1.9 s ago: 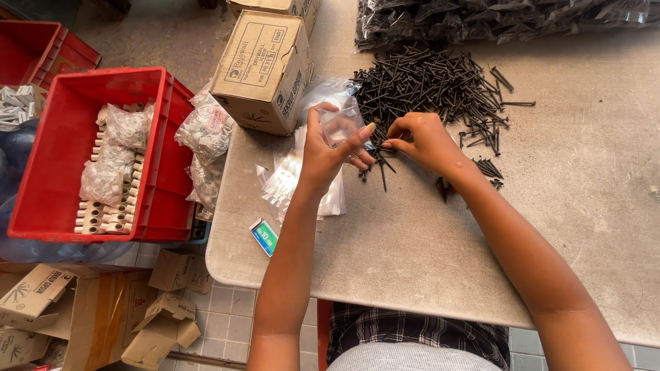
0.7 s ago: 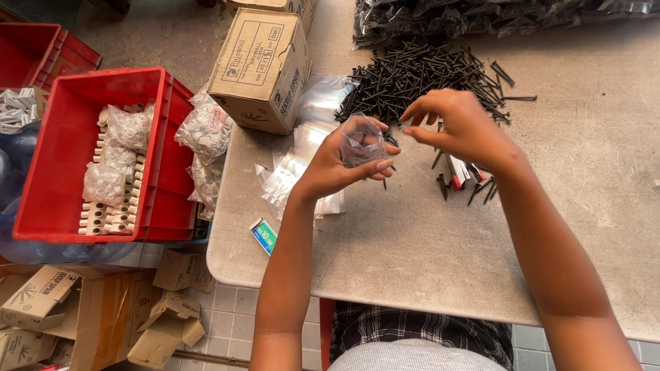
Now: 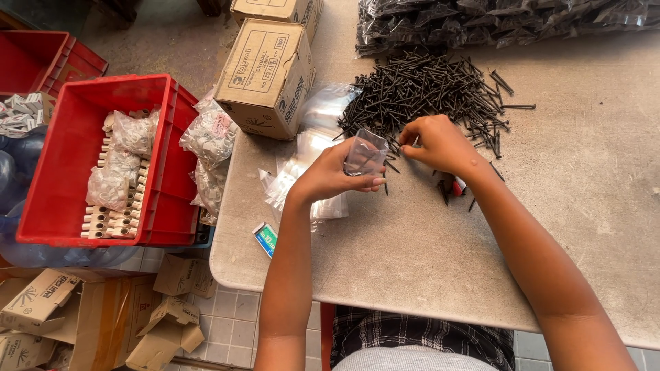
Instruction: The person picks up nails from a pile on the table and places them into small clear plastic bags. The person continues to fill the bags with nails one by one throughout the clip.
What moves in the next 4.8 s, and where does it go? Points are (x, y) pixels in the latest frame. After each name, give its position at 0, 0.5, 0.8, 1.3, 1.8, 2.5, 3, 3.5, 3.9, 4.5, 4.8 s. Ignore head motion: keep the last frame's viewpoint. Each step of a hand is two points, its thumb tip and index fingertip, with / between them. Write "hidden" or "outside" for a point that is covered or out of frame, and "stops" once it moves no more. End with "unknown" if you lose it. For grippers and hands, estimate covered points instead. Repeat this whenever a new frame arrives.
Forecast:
small clear plastic bag: (366, 155) (390, 173) (400, 182) (402, 182) (405, 167) (374, 140) (355, 120) (373, 134) (401, 153) (399, 160) (399, 162)
black nail: (400, 149) (396, 174) hidden hidden hidden hidden hidden hidden hidden hidden hidden
black nail: hidden hidden hidden hidden hidden hidden (385, 148) (407, 137) (420, 127) (409, 142) (405, 150)
left hand: (383, 187)/(380, 157) (403, 200)/(405, 171) (410, 209)/(412, 188) (413, 207)/(416, 184) (414, 204)/(423, 183) (381, 158)/(379, 136) (371, 135)/(368, 123) (389, 152)/(387, 139) (404, 175)/(406, 164) (405, 181)/(409, 167) (404, 181)/(408, 169)
right hand: (404, 151)/(404, 147) (410, 171)/(409, 167) (416, 191)/(421, 186) (401, 191)/(412, 181) (425, 187)/(430, 178) (409, 108)/(395, 109) (391, 149)/(395, 144) (413, 152)/(422, 152) (426, 138)/(424, 131) (419, 154)/(419, 148) (419, 159)/(420, 154)

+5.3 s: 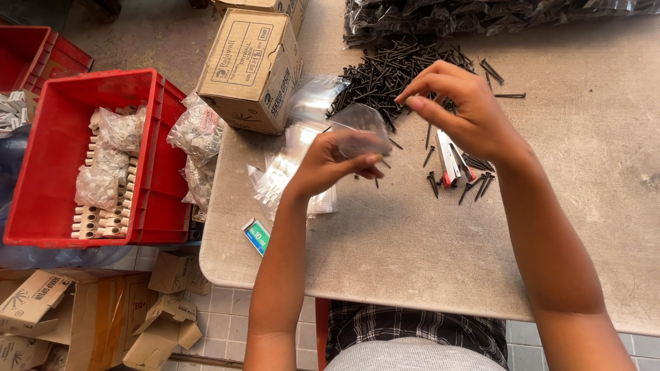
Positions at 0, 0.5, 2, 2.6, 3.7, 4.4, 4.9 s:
small clear plastic bag: (360, 132) (355, 120) (394, 160) (360, 136) (379, 165) (387, 169) (352, 123)
black nail: hidden hidden hidden (390, 142) (378, 164) (391, 173) hidden
left hand: (375, 162)/(382, 144) (375, 144)/(376, 127) (398, 186)/(403, 170) (384, 159)/(387, 140) (394, 181)/(390, 176) (394, 193)/(396, 183) (371, 146)/(379, 133)
right hand: (408, 100)/(399, 101) (403, 150)/(408, 148) (398, 158)/(393, 146) (391, 139)/(397, 141) (387, 171)/(385, 162) (395, 174)/(400, 174) (417, 107)/(401, 104)

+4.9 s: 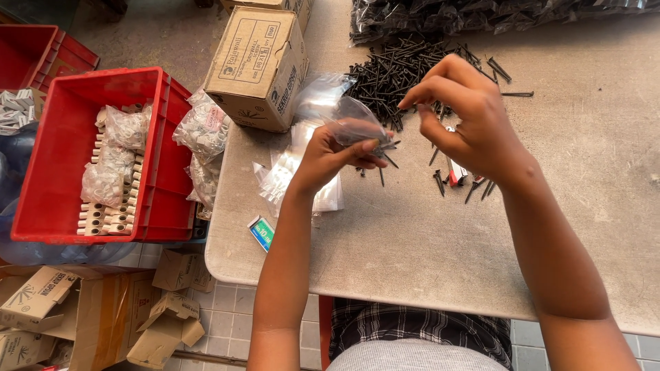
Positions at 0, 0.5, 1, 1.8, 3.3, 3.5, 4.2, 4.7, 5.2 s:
small clear plastic bag: (355, 124) (358, 114) (379, 129) (397, 153) (389, 153) (395, 158) (395, 162) (344, 119) (381, 120)
black nail: (390, 145) (390, 150) (426, 118) (419, 138) (406, 149) (411, 155) hidden hidden hidden
black nail: hidden hidden hidden hidden hidden hidden hidden (381, 175) (417, 136)
left hand: (374, 147)/(382, 134) (379, 134)/(380, 119) (388, 155)/(392, 140) (399, 177)/(404, 159) (398, 170)/(394, 163) (401, 176)/(402, 168) (402, 182)/(401, 173) (358, 138)/(363, 123) (391, 147)/(391, 135)
right hand: (420, 107)/(404, 104) (392, 168)/(411, 164) (428, 126)/(429, 121) (434, 153)/(436, 146) (414, 149)/(416, 147) (417, 165)/(419, 158) (410, 169)/(417, 169) (391, 144)/(399, 145) (428, 133)/(429, 131)

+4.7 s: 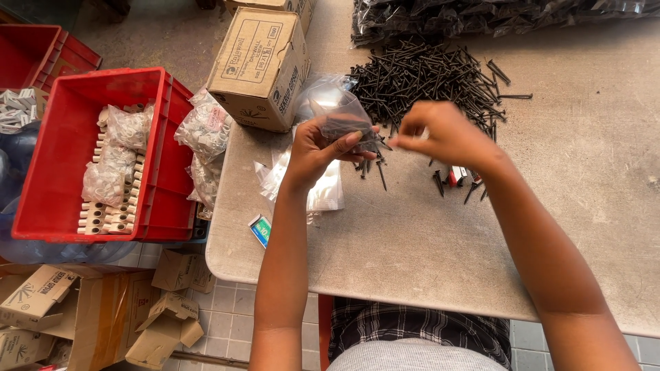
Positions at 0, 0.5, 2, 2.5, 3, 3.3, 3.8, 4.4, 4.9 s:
small clear plastic bag: (345, 121) (382, 122) (368, 125) (393, 135) (382, 130) (381, 126) (401, 139) (359, 112) (376, 115)
black nail: (382, 176) (418, 138) hidden hidden hidden hidden hidden hidden hidden
black nail: hidden hidden (394, 165) (413, 123) hidden hidden hidden hidden hidden
black nail: hidden hidden hidden (420, 146) (420, 146) (413, 140) (425, 127) hidden hidden
black nail: hidden hidden hidden hidden hidden hidden hidden (380, 151) (412, 133)
left hand: (359, 139)/(365, 124) (392, 149)/(392, 136) (380, 145)/(381, 130) (396, 163)/(399, 146) (395, 157)/(396, 147) (393, 147)/(395, 134) (410, 160)/(407, 153) (375, 125)/(373, 116) (390, 134)/(387, 126)
right hand: (392, 145)/(400, 146) (429, 135)/(429, 132) (399, 158)/(397, 153) (428, 127)/(425, 123) (421, 105)/(421, 98) (416, 140)/(421, 138) (417, 119)/(418, 119) (385, 151)/(388, 147) (420, 131)/(417, 122)

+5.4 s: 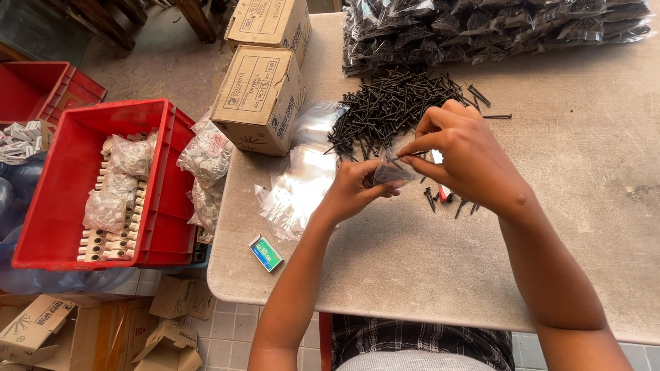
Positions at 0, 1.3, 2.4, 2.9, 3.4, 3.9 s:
small clear plastic bag: (392, 170) (398, 175) (380, 150) (379, 152) (389, 158) (394, 162)
black nail: (398, 162) (408, 180) hidden hidden hidden hidden
black nail: hidden hidden (434, 171) (412, 158) (397, 148) (404, 140)
left hand: (399, 191)/(400, 173) (402, 194)/(406, 174) (393, 171)/(397, 152) (397, 176)/(393, 151) (403, 179)/(400, 161) (402, 183)/(399, 164)
right hand: (404, 163)/(401, 154) (408, 188)/(418, 177) (424, 121)/(420, 115) (420, 160)/(427, 162) (410, 156)/(407, 151) (411, 146)/(409, 143)

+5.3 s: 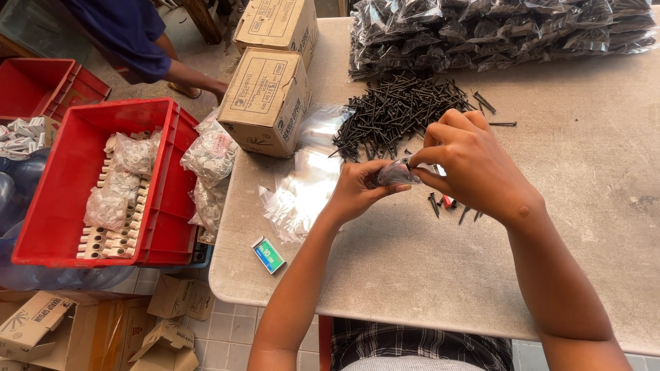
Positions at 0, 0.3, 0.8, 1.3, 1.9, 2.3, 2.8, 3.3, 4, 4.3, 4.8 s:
small clear plastic bag: (396, 174) (399, 177) (398, 166) (392, 155) (400, 163) (401, 164) (396, 166) (388, 160) (365, 147) (364, 145) (373, 151)
black nail: hidden hidden hidden hidden hidden hidden hidden hidden hidden (369, 178) (400, 147)
left hand: (408, 191)/(405, 169) (410, 196)/(408, 175) (407, 185)/(406, 166) (405, 176)/(404, 154) (409, 184)/(409, 163) (412, 185)/(411, 164) (408, 188)/(407, 169) (407, 183)/(403, 168) (377, 158)/(369, 128) (376, 157)/(364, 127) (382, 165)/(376, 133)
right hand: (417, 173)/(423, 170) (423, 180)/(428, 177) (401, 164)/(417, 165) (421, 160)/(431, 155) (417, 143)/(415, 141) (415, 154)/(416, 150) (406, 174)/(421, 179) (408, 153)/(421, 162) (411, 148)/(411, 144) (374, 172)/(387, 173) (411, 145)/(410, 145)

